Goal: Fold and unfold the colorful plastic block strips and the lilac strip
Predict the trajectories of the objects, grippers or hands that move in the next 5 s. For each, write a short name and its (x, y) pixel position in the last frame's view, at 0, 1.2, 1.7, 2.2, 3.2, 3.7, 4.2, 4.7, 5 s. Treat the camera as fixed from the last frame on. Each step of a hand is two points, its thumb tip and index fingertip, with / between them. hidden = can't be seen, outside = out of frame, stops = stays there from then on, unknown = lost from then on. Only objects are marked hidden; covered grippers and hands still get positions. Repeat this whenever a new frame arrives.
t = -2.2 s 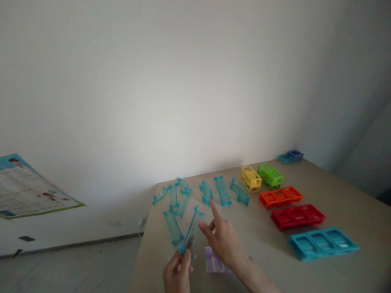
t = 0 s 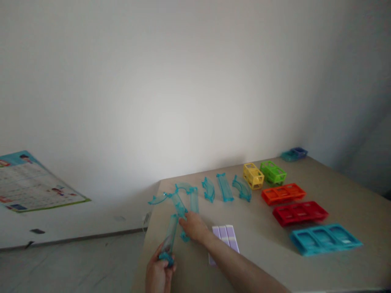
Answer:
straight translucent teal track piece: (186, 229) (204, 236) (206, 236) (214, 228) (243, 210) stops
straight translucent teal track piece: hidden (196, 235) (197, 236) (205, 227) (244, 216) (247, 216) stops
straight translucent teal track piece: (178, 203) (178, 203) (178, 203) (178, 203) (178, 203) (180, 204) (176, 216) (175, 220) (175, 220)
curved translucent teal track piece: (160, 199) (160, 199) (160, 199) (160, 199) (160, 199) (160, 199) (160, 199) (158, 207) (163, 199)
right hand: (179, 218)/(182, 218) (204, 232)/(198, 223) (206, 232)/(201, 225) (216, 229)/(214, 212) (260, 219)/(242, 204) (262, 238)/(254, 238) stops

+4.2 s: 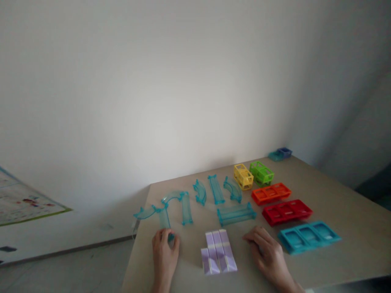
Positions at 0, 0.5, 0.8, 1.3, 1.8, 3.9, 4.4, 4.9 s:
straight translucent teal track piece: (166, 222) (165, 227) (165, 227) (169, 224) (165, 226) (163, 232) (188, 222) (193, 219)
straight translucent teal track piece: (186, 209) (186, 209) (186, 209) (186, 209) (185, 215) (164, 226) (188, 216) (193, 211)
curved translucent teal track piece: (147, 213) (145, 215) (152, 206) (158, 199) stops
left hand: (176, 234)/(176, 233) (149, 218)/(147, 215) (153, 209)/(152, 206) (171, 216)/(168, 212) (166, 221)/(166, 207) (151, 235)/(145, 232) (181, 226)/(182, 221) (182, 223)/(186, 219)
right hand: (253, 239)/(245, 242) (251, 239)/(245, 243) (252, 239)/(245, 243) (210, 224)/(201, 221) (192, 225)/(186, 222) unknown

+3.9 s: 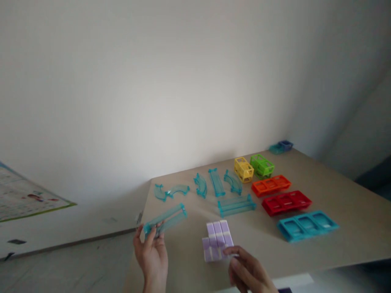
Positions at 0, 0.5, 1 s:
straight translucent teal track piece: (165, 223) (189, 214) (193, 211)
straight translucent teal track piece: (165, 216) (188, 208) (193, 204)
left hand: (154, 225)/(147, 223) (182, 217)/(183, 212) (183, 214)/(187, 211)

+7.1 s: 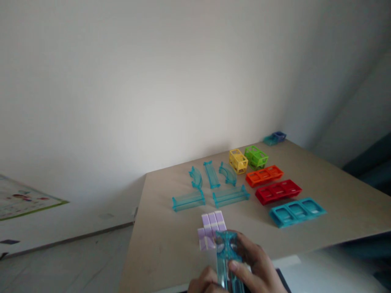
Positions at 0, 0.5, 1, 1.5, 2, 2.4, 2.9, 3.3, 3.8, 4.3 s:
curved translucent teal track piece: (222, 260) (222, 266) (185, 203) (170, 178) (173, 177) (171, 181) stops
curved translucent teal track piece: (233, 260) (233, 266) (191, 203) (174, 177) stops
right hand: (234, 262)/(226, 237) (238, 281)/(238, 240) (235, 246)/(230, 225) (238, 241)/(233, 232) (238, 240)/(232, 236) (238, 240)/(232, 238) (226, 244)/(219, 236) (228, 241)/(222, 238) (229, 238)/(226, 241) (241, 214)/(233, 207)

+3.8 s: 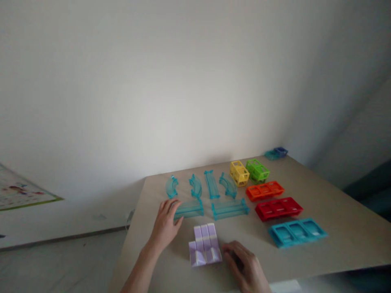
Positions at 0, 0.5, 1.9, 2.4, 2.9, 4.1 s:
straight translucent teal track piece: (230, 207) (230, 207) (187, 186) stops
straight translucent teal track piece: (231, 213) (231, 213) (184, 187) stops
straight translucent teal track piece: (188, 213) (187, 215) (159, 193) (160, 192) (164, 193) (168, 190)
straight translucent teal track piece: (187, 207) (186, 209) (156, 193) (157, 192) (161, 193) (165, 190)
straight translucent teal track piece: (212, 185) (212, 185) (212, 185) (212, 185) (212, 185) (203, 184)
curved translucent teal track piece: (229, 185) (229, 185) (229, 185) (229, 185) (223, 187) (212, 185)
left hand: (179, 216)/(183, 203) (178, 218)/(183, 205) (160, 195)/(154, 192) (160, 195)/(155, 192) (162, 194)/(159, 191) (166, 179)/(167, 187)
right hand: (226, 254)/(222, 257) (239, 228)/(232, 221) (184, 180)/(186, 171) (193, 178)/(196, 173) (215, 183)/(218, 179) (208, 173)/(211, 174)

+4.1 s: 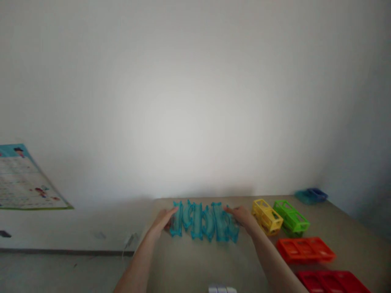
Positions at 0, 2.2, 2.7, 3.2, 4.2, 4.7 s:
left hand: (178, 207)/(177, 216) (196, 208)/(197, 210) (192, 205)/(194, 208) (182, 212)/(185, 217) (194, 214)/(198, 216) (174, 201)/(176, 201)
right hand: (225, 208)/(229, 209) (207, 212)/(205, 210) (210, 212)/(206, 208) (212, 216)/(208, 219) (209, 211)/(205, 216) (210, 207)/(207, 208)

